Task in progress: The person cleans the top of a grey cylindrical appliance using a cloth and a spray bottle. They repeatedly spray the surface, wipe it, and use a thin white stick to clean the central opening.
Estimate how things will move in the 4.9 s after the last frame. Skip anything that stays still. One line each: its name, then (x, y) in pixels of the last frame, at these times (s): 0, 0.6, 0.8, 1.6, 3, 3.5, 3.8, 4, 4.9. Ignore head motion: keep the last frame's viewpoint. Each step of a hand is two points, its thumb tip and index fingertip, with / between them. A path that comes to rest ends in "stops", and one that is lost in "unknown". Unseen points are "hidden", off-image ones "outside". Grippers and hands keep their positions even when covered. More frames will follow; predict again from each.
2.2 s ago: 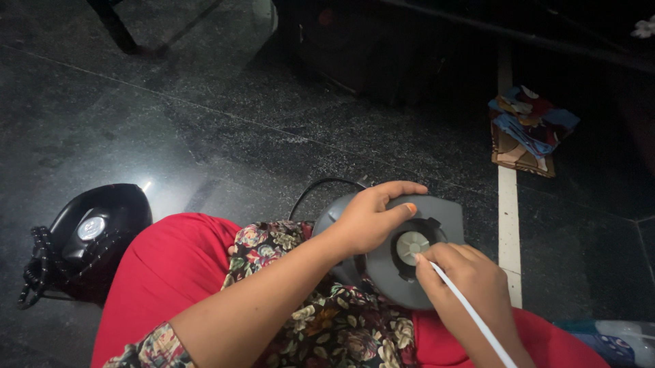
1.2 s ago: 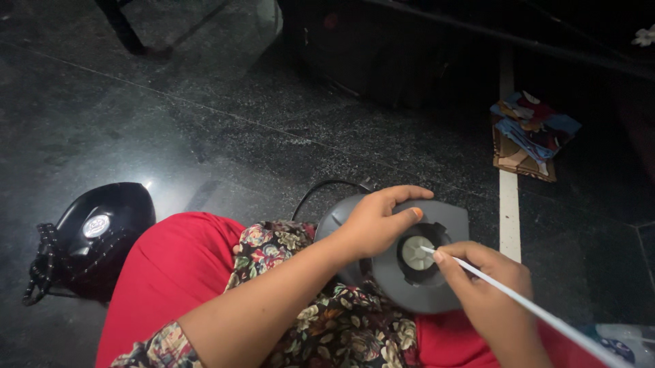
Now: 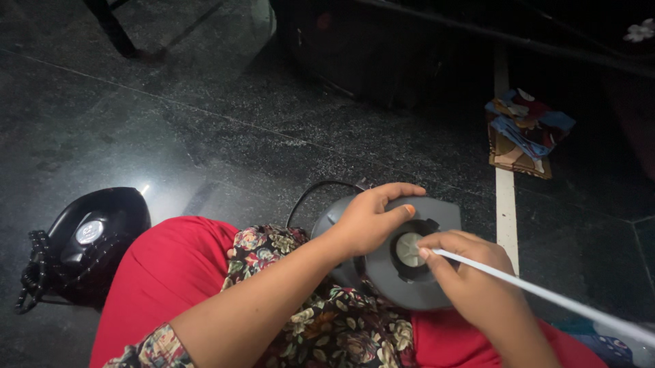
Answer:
thin white stick: (542, 293) (537, 283) (537, 281) (532, 275) (544, 308) (491, 317) (521, 311) (537, 307) (568, 266)
right hand: (420, 252)/(420, 243) (423, 253)/(422, 246) (423, 253)/(422, 246) (412, 247)/(419, 243) (422, 252)/(420, 245) (427, 249)/(423, 243) (429, 254)/(425, 242) (425, 253)/(423, 244) (484, 224)/(475, 224)

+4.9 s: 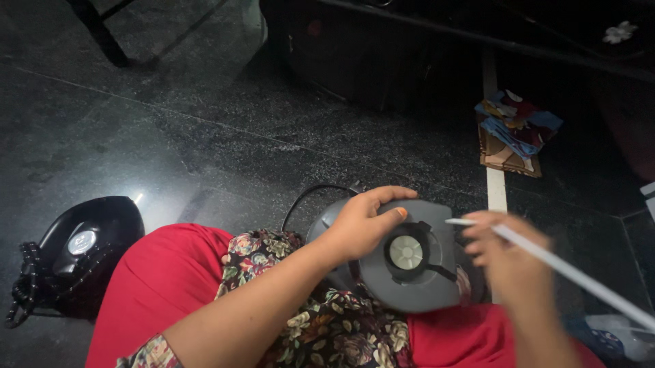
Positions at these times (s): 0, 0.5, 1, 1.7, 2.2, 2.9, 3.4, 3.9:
grey mixer base: (395, 256) (394, 252) (389, 246) (390, 249) (390, 260) (391, 268) (390, 275) (387, 277)
thin white stick: (558, 265) (532, 175) (500, 206) stops
red and white checkered cloth: (464, 283) (464, 283) (441, 297) (507, 284) hidden outside outside outside
left hand: (405, 214)/(415, 196) (401, 211)/(411, 195) (386, 201)/(396, 185) (387, 205)/(400, 187) (397, 216)/(408, 197) (415, 229)/(424, 209) (414, 236)/(422, 214) (411, 239)/(422, 218)
right hand: (477, 223)/(469, 223) (501, 249)/(506, 256) (448, 273)/(445, 264) (533, 244)/(527, 242) (429, 252)/(432, 244) (423, 271)/(416, 253) (417, 275)/(413, 266) (420, 272)/(415, 266)

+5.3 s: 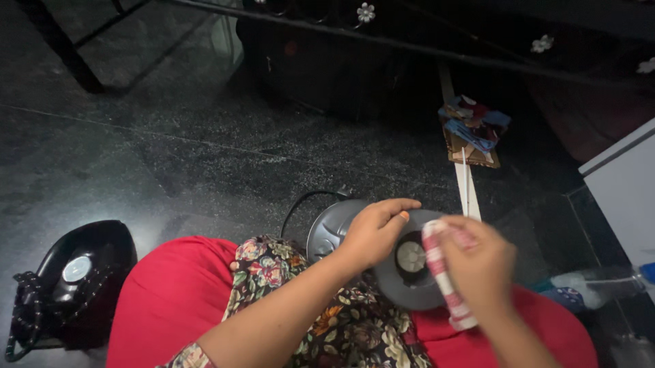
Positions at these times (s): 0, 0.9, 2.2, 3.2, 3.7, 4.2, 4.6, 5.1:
red and white checkered cloth: (444, 270) (467, 251) (440, 297) (440, 291) (460, 261) (444, 273) (432, 290) (434, 296)
right hand: (438, 234)/(439, 223) (411, 270)/(404, 266) (425, 271)/(421, 258) (424, 257)/(426, 247) (407, 262)/(411, 249) (440, 239)/(449, 234) (423, 261)/(422, 250) (413, 254)/(409, 250)

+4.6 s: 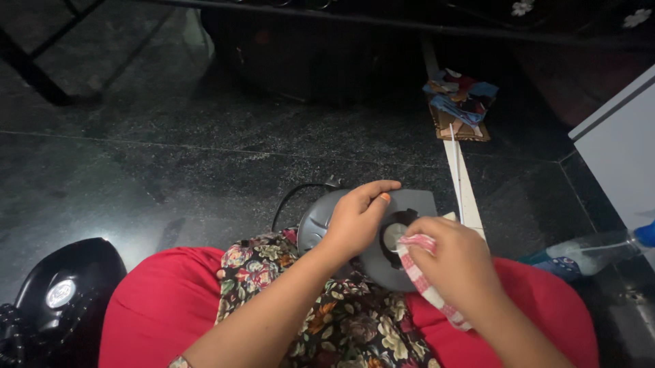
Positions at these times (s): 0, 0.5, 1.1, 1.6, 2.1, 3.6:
red and white checkered cloth: (426, 275) (428, 282) (437, 271) (422, 276) (416, 269) (472, 254)
right hand: (415, 246)/(413, 235) (404, 240)/(400, 236) (409, 275)/(397, 264) (400, 256)/(396, 242) (399, 223)/(400, 217) (512, 228)/(509, 207)

